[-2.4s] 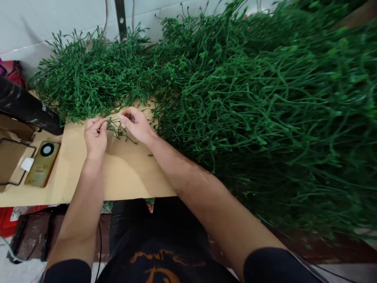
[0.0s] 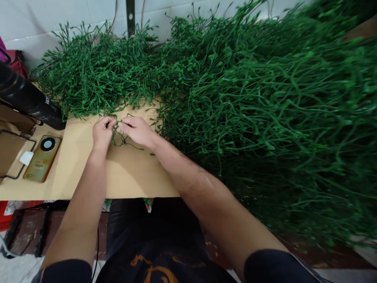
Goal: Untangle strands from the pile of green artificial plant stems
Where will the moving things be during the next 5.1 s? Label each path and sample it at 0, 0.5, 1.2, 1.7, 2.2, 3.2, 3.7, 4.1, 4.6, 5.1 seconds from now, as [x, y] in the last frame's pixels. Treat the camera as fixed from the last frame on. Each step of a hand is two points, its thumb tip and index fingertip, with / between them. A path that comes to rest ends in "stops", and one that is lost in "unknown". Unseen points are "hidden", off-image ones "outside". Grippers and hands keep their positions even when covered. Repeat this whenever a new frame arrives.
small tangled bunch of green artificial stems: [119, 131] [119, 124] [120, 122] [123, 123] [123, 123] [127, 125] [129, 126] [131, 121] [133, 122] [131, 126]
left hand: [114, 123]/[115, 126] [108, 118]/[109, 122] [119, 119]/[116, 122] [117, 116]/[115, 121] [118, 116]/[115, 120] [124, 118]/[120, 122] [131, 124]/[128, 124] [129, 122]/[129, 124] [128, 121]/[128, 122] [133, 120]/[126, 130]
right hand: [119, 124]/[129, 130] [202, 93]/[222, 118] [117, 129]/[123, 118] [109, 227]/[107, 227] [115, 193]/[110, 193] unknown

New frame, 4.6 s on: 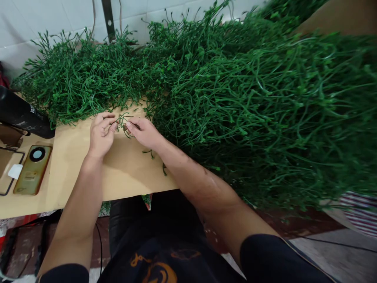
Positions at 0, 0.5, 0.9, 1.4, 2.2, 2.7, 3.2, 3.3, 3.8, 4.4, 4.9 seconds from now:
small tangled bunch of green artificial stems: [123, 124] [121, 128] [121, 127] [119, 130] [115, 130] [117, 130] [117, 126] [119, 125] [122, 129] [119, 129] [117, 124]
left hand: [118, 124]/[118, 124] [122, 122]/[116, 133] [122, 120]/[116, 132] [118, 122]/[111, 133] [109, 116]/[107, 127] [118, 120]/[115, 129] [113, 120]/[109, 127] [117, 121]/[112, 128] [125, 128]/[118, 136] [121, 122]/[116, 132] [108, 115]/[105, 130]
right hand: [124, 124]/[129, 133] [122, 130]/[131, 137] [121, 135]/[131, 140] [124, 125]/[123, 135] [126, 120]/[132, 132] [118, 134]/[120, 141] [121, 128]/[123, 134] [121, 126]/[125, 124] [117, 127]/[121, 131] [120, 134]/[124, 142] [165, 153]/[162, 158]

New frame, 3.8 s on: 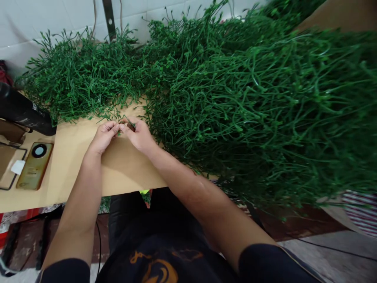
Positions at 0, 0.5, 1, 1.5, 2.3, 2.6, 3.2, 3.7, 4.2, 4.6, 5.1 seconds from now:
small tangled bunch of green artificial stems: [121, 126] [117, 126] [115, 122] [106, 120] [116, 124] [122, 123] [116, 130] [117, 129] [118, 130] [120, 132] [124, 131]
left hand: [123, 125]/[117, 133] [119, 120]/[114, 129] [106, 112]/[104, 127] [76, 109]/[81, 132] [97, 114]/[100, 117] [117, 124]/[118, 114] [116, 124]/[115, 130] [116, 124]/[113, 128] [120, 125]/[115, 131] [121, 123]/[116, 131] [129, 129]/[123, 130]
right hand: [115, 124]/[119, 128] [119, 131]/[123, 139] [159, 147]/[157, 153] unknown

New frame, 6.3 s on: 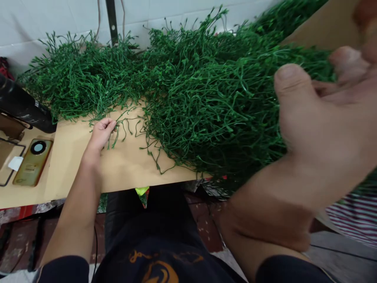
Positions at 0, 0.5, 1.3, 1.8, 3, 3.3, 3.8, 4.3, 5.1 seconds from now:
small tangled bunch of green artificial stems: [119, 128] [120, 129] [123, 128] [123, 128] [105, 128] [114, 131] [122, 129] [104, 126] [120, 130]
left hand: [119, 120]/[115, 127] [124, 121]/[120, 128] [127, 125]/[123, 133] [126, 124]/[121, 125] [100, 114]/[98, 120] [116, 117]/[112, 121] [127, 120]/[120, 123] [107, 112]/[103, 120] [120, 117]/[115, 119]

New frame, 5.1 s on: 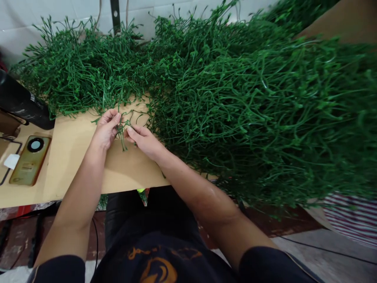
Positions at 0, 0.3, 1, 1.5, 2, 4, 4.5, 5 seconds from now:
small tangled bunch of green artificial stems: [122, 128] [122, 130] [128, 128] [128, 127] [120, 127] [110, 121] [109, 123] [118, 122]
left hand: [123, 113]/[117, 116] [126, 115]/[119, 117] [129, 123]/[126, 120] [126, 124]/[129, 125] [118, 120]/[116, 124] [90, 103]/[92, 120] [75, 107]/[82, 128] [95, 106]/[93, 135]
right hand: [123, 126]/[126, 136] [124, 125]/[128, 137] [131, 125]/[131, 133] [131, 128]/[135, 138] [130, 125]/[134, 134] unknown

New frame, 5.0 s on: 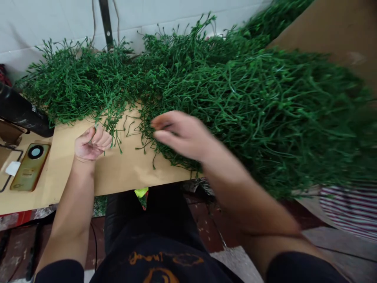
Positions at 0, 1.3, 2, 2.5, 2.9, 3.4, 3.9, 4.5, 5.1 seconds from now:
small tangled bunch of green artificial stems: [112, 128] [118, 119] [116, 122] [111, 122] [118, 123] stops
left hand: [90, 115]/[89, 140] [121, 128]/[116, 131] [119, 125]/[114, 129] [107, 124]/[99, 126] [118, 127]/[111, 129] [117, 124]/[109, 127] [120, 123]/[112, 129] [116, 119]/[110, 127] [118, 121]/[111, 127]
right hand: [137, 139]/[139, 129] [119, 132]/[121, 139] [119, 133]/[122, 140] [115, 140]/[119, 143] [114, 137]/[120, 127] [119, 135]/[127, 140] [119, 136]/[128, 140] [120, 135]/[129, 142] [197, 134]/[191, 143]

